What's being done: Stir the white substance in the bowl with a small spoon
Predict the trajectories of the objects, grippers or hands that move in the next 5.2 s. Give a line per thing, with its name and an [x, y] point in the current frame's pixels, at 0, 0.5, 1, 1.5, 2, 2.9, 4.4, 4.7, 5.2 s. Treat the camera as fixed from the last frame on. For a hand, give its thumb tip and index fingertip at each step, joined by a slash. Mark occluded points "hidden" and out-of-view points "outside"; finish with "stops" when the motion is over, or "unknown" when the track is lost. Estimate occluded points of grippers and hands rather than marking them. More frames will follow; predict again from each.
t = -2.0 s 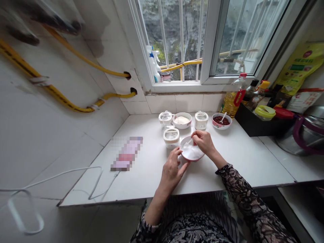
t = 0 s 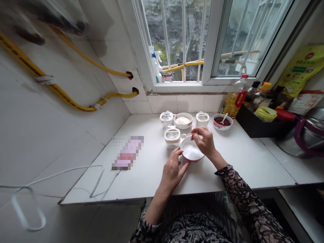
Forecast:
small white plastic spoon: [188, 136] [189, 145] [190, 143] [191, 143] [188, 136] [189, 146] [191, 141] [186, 131] [191, 132]
right hand: [193, 133]/[190, 134] [191, 139]/[189, 143] [195, 138]/[192, 140] [196, 137]/[193, 139] [196, 131]/[194, 132] [189, 140]/[187, 144] [198, 135]/[195, 136] [193, 129]/[191, 130] [198, 130]/[194, 131]

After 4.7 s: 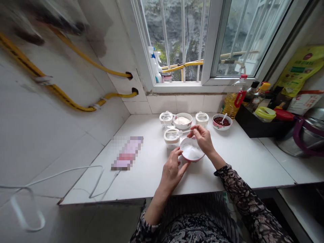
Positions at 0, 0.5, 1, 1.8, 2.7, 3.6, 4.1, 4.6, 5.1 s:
small white plastic spoon: [185, 132] [190, 132] [194, 141] [196, 141] [191, 131] [192, 141] stops
right hand: [193, 129]/[190, 130] [197, 130]/[193, 131] [199, 136]/[196, 139] [201, 135]/[198, 138] [200, 128]/[197, 129] [197, 135]/[194, 138] [195, 137]/[193, 140] [198, 135]/[196, 136] [198, 135]/[195, 137]

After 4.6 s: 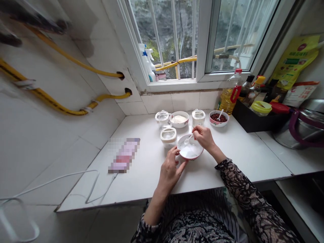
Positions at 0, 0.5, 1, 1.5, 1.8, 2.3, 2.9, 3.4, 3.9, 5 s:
small white plastic spoon: [189, 138] [189, 139] [190, 139] [189, 138] [189, 139] [183, 127] [192, 137] stops
right hand: [195, 132]/[192, 134] [195, 133]/[192, 135] [196, 132]/[194, 135] [195, 134]/[192, 135] [195, 133]/[192, 134] [191, 126]/[189, 126] [196, 131]/[194, 133] [197, 132]/[193, 136] [195, 134]/[192, 136] [197, 131]/[194, 132]

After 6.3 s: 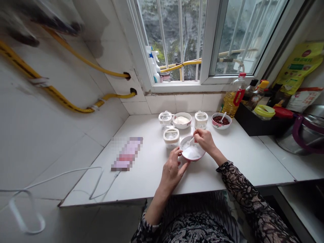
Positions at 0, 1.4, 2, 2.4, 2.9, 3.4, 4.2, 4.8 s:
small white plastic spoon: [190, 141] [181, 133] [190, 141] [191, 140] [188, 136] [180, 132] [191, 140] [190, 140]
right hand: [196, 136]/[193, 138] [189, 132]/[185, 134] [195, 137]/[192, 139] [197, 135]/[195, 136] [195, 131]/[194, 131] [188, 132]/[184, 134] [197, 136]/[194, 137] [197, 136]/[194, 137]

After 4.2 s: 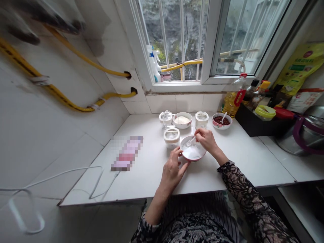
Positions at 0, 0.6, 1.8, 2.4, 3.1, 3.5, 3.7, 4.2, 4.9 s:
small white plastic spoon: [191, 140] [191, 140] [193, 139] [191, 141] [191, 134] [180, 131] [181, 130] [192, 136] [188, 142]
right hand: [198, 136]/[195, 137] [198, 136]/[195, 137] [199, 133]/[196, 135] [197, 136]/[194, 137] [199, 131]/[197, 130] [185, 130]/[183, 132] [187, 133]/[182, 135] [196, 132]/[193, 135] [191, 137]/[188, 140]

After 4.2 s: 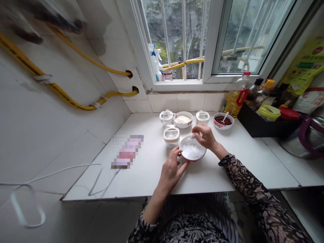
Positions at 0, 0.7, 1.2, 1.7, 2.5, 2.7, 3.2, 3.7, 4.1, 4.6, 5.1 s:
small white plastic spoon: [192, 136] [188, 142] [187, 142] [189, 140] [184, 130] [182, 134] [189, 140] [189, 141] [189, 141] [190, 139] [188, 133]
right hand: [196, 132]/[193, 135] [192, 137]/[189, 139] [191, 135]/[188, 136] [194, 133]/[193, 133] [189, 129]/[189, 129] [188, 132]/[186, 134] [194, 135]/[192, 137] [195, 135]/[192, 136] [196, 133]/[194, 133] [197, 131]/[196, 132] [196, 129]/[195, 129]

